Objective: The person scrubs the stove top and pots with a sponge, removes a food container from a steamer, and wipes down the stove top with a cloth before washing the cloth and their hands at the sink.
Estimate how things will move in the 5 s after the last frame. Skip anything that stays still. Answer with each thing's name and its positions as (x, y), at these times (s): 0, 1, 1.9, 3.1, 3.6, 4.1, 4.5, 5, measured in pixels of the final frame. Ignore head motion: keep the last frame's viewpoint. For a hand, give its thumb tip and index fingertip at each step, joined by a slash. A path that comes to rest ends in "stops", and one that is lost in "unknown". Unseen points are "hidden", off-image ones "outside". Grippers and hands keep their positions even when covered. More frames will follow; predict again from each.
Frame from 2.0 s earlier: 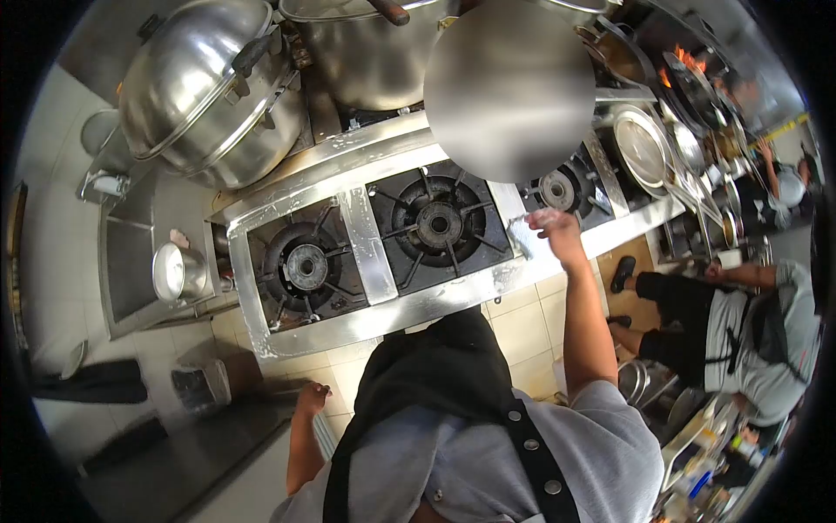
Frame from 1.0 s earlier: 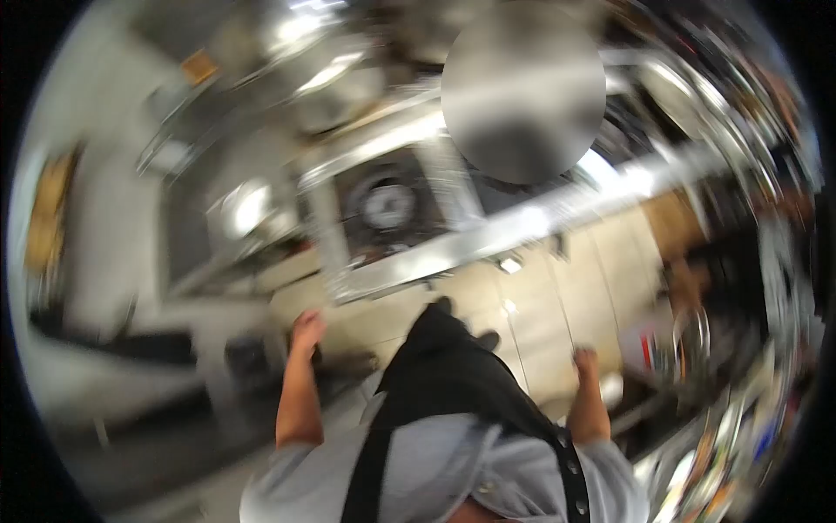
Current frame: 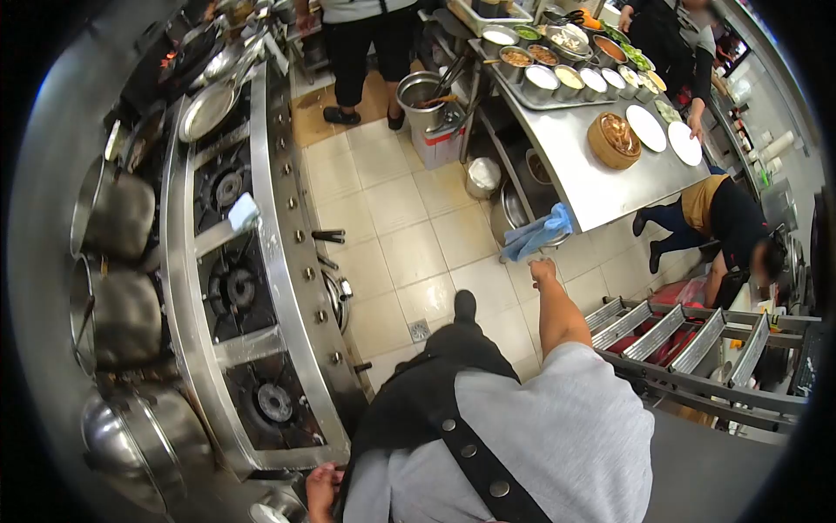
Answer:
bamboo basket with food: (614, 140) (614, 140) (620, 141) (107, 324) (110, 438) hidden hidden hidden
domed steel steamer lid: (120, 445) (120, 445) (120, 445) (112, 450) (108, 490) (105, 492) (109, 457) (113, 443)
left hand: (334, 468)/(336, 465) (467, 232)/(461, 233) (314, 318)/(311, 316) unknown
right hand: (529, 259)/(537, 259) (638, 162)/(633, 169) (624, 140)/(622, 139) (78, 311)/(85, 305) (92, 424)/(96, 418) (122, 460)/(124, 453) (83, 377)/(89, 367) (310, 260)/(315, 266)

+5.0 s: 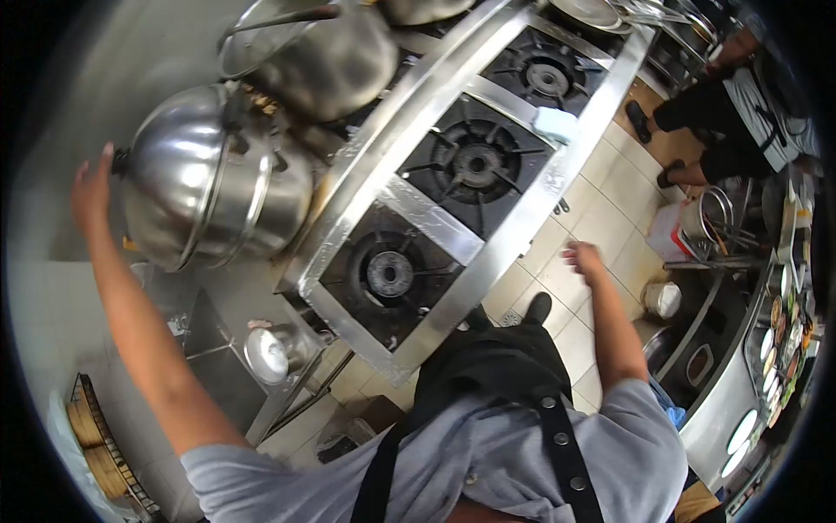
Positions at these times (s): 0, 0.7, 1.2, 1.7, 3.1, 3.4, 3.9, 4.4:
light blue sponge: (555, 126) (555, 126) (555, 126) (555, 126) (581, 147) (507, 110) (508, 110) (523, 121)
left hand: (115, 155)/(91, 172) (189, 242)/(182, 249) (370, 378)/(368, 383) (398, 406)/(396, 408) (460, 247)/(453, 243) (493, 261)/(483, 259) (557, 326)/(548, 332) (568, 343)/(561, 350)
right hand: (570, 240)/(564, 246) (513, 265)/(507, 273) (510, 259)/(500, 263) (509, 262)/(507, 256) (583, 148)/(579, 137) (526, 113)/(518, 108) stops

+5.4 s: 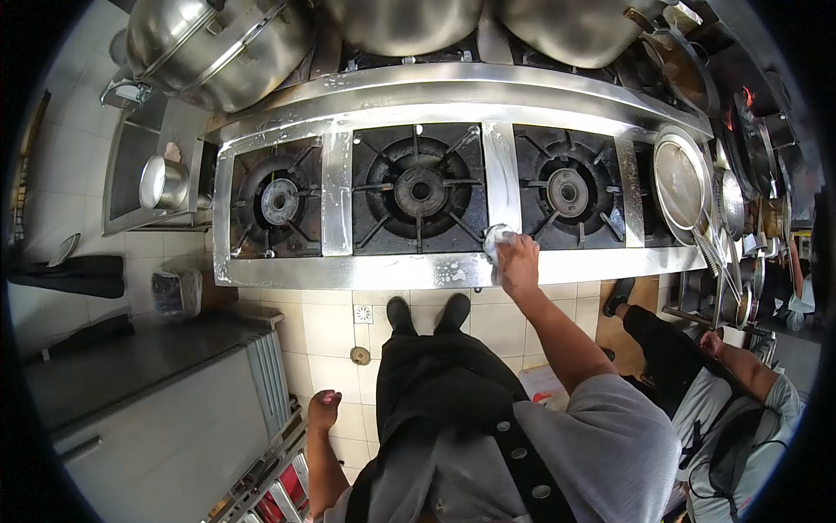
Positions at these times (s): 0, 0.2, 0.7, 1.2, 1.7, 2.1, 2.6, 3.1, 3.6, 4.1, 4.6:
light blue sponge: (498, 241) (487, 174) (549, 259) (578, 260) (639, 260) (597, 255) (554, 252) (646, 259) (593, 264) (619, 262) (587, 263)
left hand: (339, 394)/(333, 393) (339, 385)/(331, 383) (316, 364)/(309, 359) (292, 349)/(288, 347) (333, 346)/(331, 346) (401, 342)/(395, 343) (398, 360)/(393, 358) (354, 360)/(352, 364) (380, 346)/(378, 348) (392, 369)/(389, 376) (402, 367)/(398, 376)
right hand: (503, 243)/(499, 233) (501, 194)/(498, 187) (540, 270)/(539, 271) (573, 271)/(576, 274) (646, 267)/(646, 270) (603, 262)/(603, 264) (596, 264)/(594, 260) (650, 264)/(651, 265) (630, 267)/(630, 267) (658, 267)/(658, 266) (624, 270)/(623, 265)

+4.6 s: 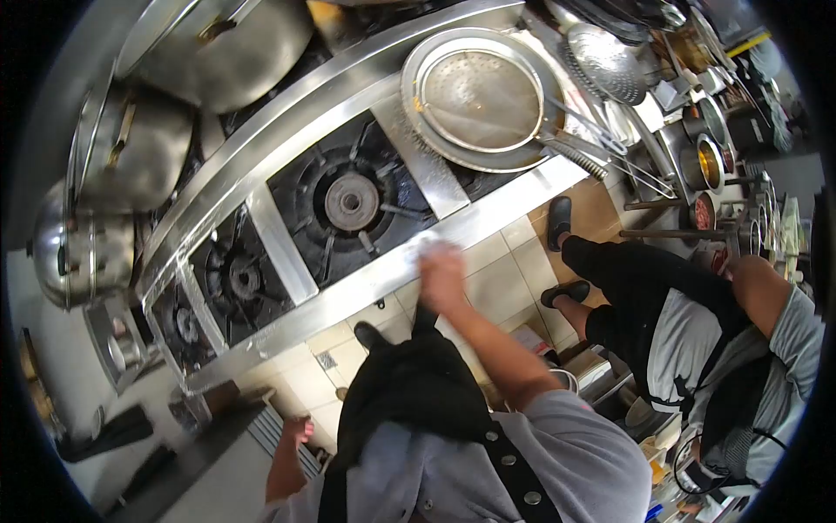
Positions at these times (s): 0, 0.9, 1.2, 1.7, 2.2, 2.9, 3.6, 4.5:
light blue sponge: (427, 250) (247, 363) (209, 380) (175, 366) (121, 357) (108, 355) (297, 282) (270, 104)
left hand: (306, 415)/(309, 421) (316, 478)/(320, 475) (312, 498)/(316, 495) (307, 486)/(309, 484) (295, 494)/(300, 491) (290, 491)/(288, 489) (270, 476)/(274, 473) (290, 443)/(292, 440)
right hand: (431, 256)/(432, 249) (256, 377)/(247, 361) (221, 388)/(210, 379) (178, 373)/(174, 362) (118, 354)/(117, 351) (105, 351)/(105, 348) (295, 288)/(302, 270) (260, 123)/(265, 118)

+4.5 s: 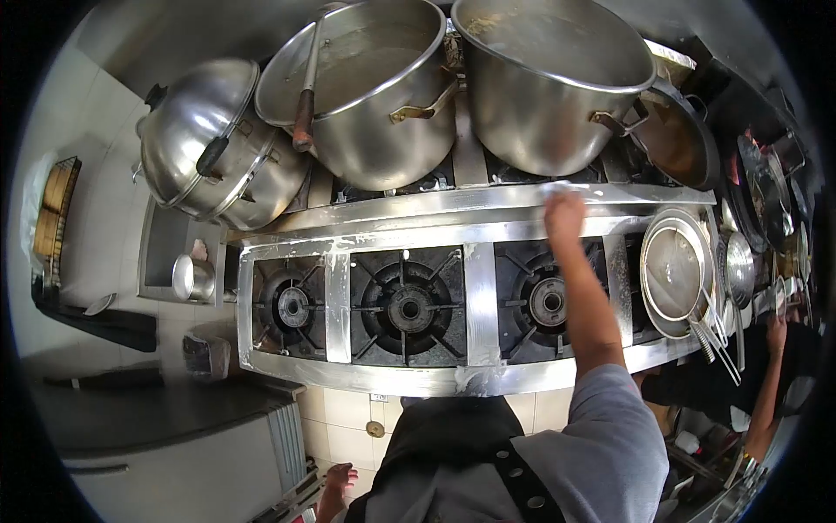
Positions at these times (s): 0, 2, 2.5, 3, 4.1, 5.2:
light blue sponge: (559, 194) (643, 206) (616, 213) (454, 229) (496, 232) (563, 227)
right hand: (542, 202)/(546, 200) (632, 206)/(639, 206) (608, 209)/(610, 213) (474, 224)/(467, 226) (502, 244)/(500, 240) (561, 242)/(554, 233)

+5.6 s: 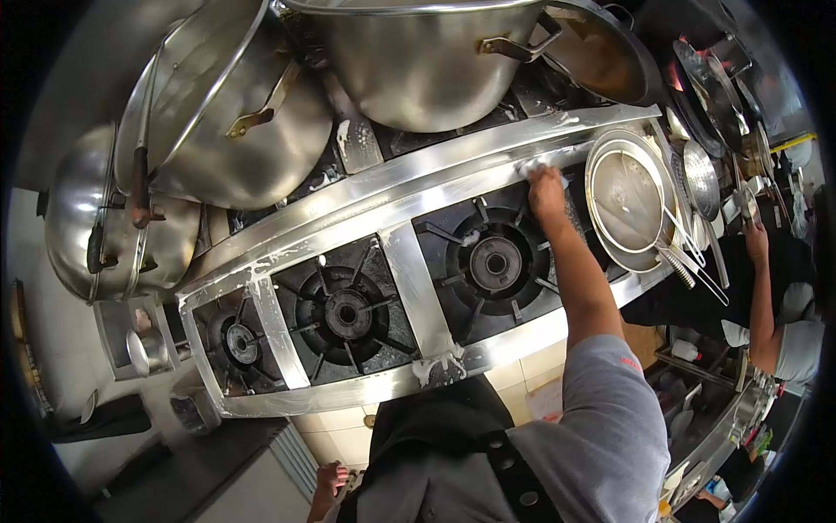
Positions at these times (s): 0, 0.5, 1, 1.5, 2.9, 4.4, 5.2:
light blue sponge: (534, 170) (575, 246) (590, 273) (582, 251) (592, 260) (520, 101) (484, 110)
left hand: (336, 456)/(340, 459) (342, 451)/(347, 451) (331, 439)/(335, 442) (331, 441)/(335, 444) (322, 438)/(328, 443) (333, 449)/(337, 449) (319, 450)/(322, 449)
right hand: (538, 175)/(534, 171) (571, 251)/(570, 244) (581, 278)/(582, 270) (573, 259)/(574, 250) (579, 264)/(581, 256) (522, 110)/(530, 105) (489, 107)/(490, 109)

